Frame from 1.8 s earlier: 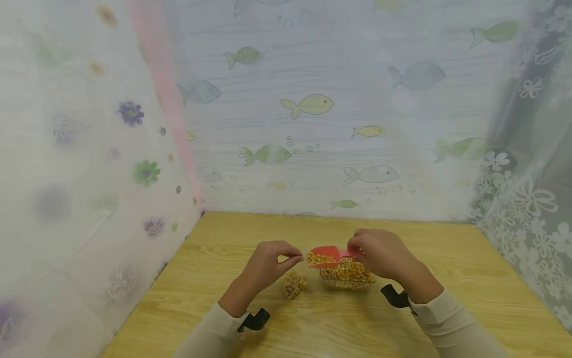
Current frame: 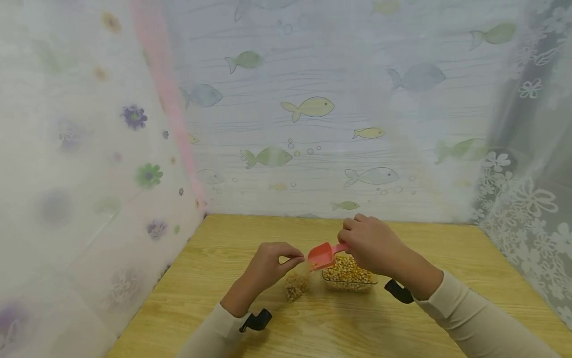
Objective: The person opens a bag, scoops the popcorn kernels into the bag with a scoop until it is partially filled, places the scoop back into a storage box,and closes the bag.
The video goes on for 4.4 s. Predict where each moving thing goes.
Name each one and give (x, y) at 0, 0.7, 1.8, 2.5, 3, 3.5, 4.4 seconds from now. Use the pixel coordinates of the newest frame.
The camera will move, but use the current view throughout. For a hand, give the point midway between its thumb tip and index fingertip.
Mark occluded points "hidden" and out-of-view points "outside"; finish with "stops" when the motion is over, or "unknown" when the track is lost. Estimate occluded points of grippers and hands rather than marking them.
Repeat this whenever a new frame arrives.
pink plastic scoop: (325, 255) (324, 254) (339, 255) (352, 255) (365, 256) (373, 258) (364, 260)
right hand: (342, 248) (342, 248) (357, 257) (370, 256) (379, 258) (383, 260) (379, 262)

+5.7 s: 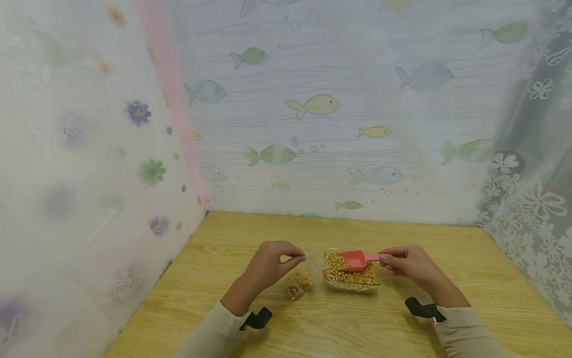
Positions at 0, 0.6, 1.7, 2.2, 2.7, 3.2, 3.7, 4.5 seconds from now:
pink plastic scoop: (358, 261) (358, 260) (354, 254) (343, 254) (334, 257) (330, 258) stops
right hand: (376, 255) (376, 255) (376, 249) (366, 246) (358, 248) (352, 248) (347, 248) (343, 249)

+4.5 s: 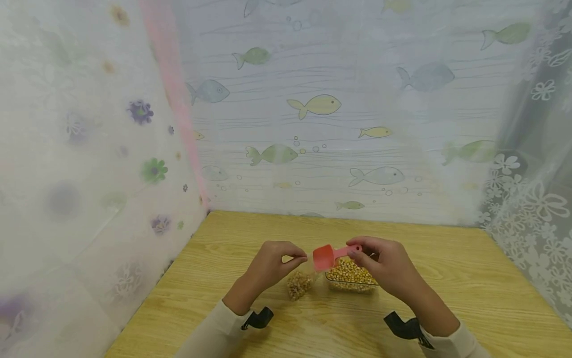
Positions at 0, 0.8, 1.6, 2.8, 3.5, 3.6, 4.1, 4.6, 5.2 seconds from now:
pink plastic scoop: (329, 257) (336, 251) (355, 251) (379, 257) (366, 260) (365, 260) (360, 261) (354, 265) (354, 265)
right hand: (344, 249) (359, 240) (377, 239) (394, 244) (383, 248) (383, 247) (378, 251) (373, 255) (373, 256)

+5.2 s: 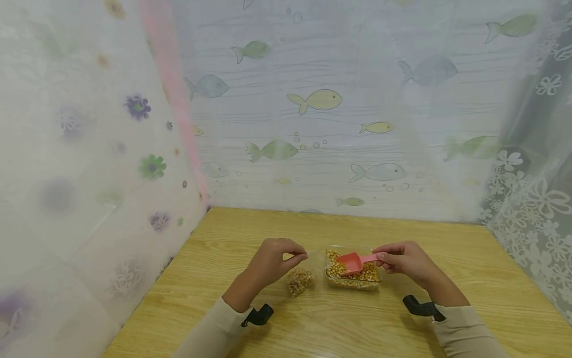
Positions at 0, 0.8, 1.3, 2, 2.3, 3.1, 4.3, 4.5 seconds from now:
pink plastic scoop: (354, 263) (358, 260) (360, 256) (342, 254) (336, 256) (330, 254) (334, 257) (334, 257)
right hand: (373, 253) (377, 254) (382, 250) (366, 247) (359, 249) (352, 244) stops

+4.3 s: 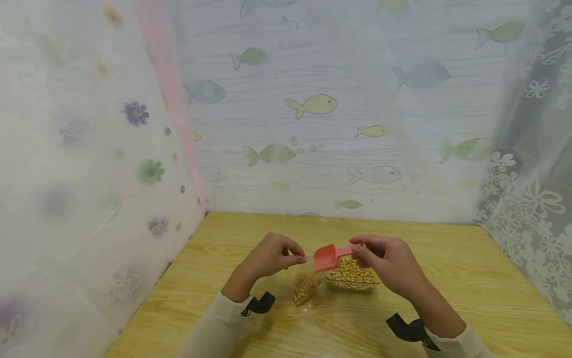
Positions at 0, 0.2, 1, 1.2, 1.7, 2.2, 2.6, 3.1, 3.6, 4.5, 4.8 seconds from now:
pink plastic scoop: (330, 256) (329, 255) (339, 244) (342, 245) (350, 246) (351, 259) (361, 261) (371, 261) (363, 266) (354, 265) (351, 263)
right hand: (349, 246) (347, 246) (364, 236) (367, 237) (374, 238) (373, 248) (381, 248) (388, 245) (381, 252) (370, 254) (370, 253)

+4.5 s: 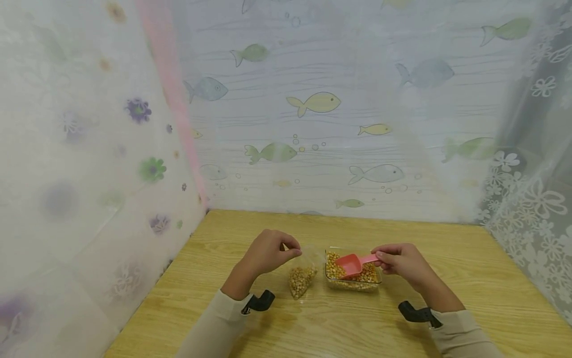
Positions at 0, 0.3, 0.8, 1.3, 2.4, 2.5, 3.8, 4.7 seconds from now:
pink plastic scoop: (354, 265) (351, 262) (353, 259) (355, 254) (340, 250) (337, 251) (332, 250) (334, 247)
right hand: (371, 253) (371, 252) (373, 250) (377, 246) (362, 241) (361, 242) (351, 242) (355, 237)

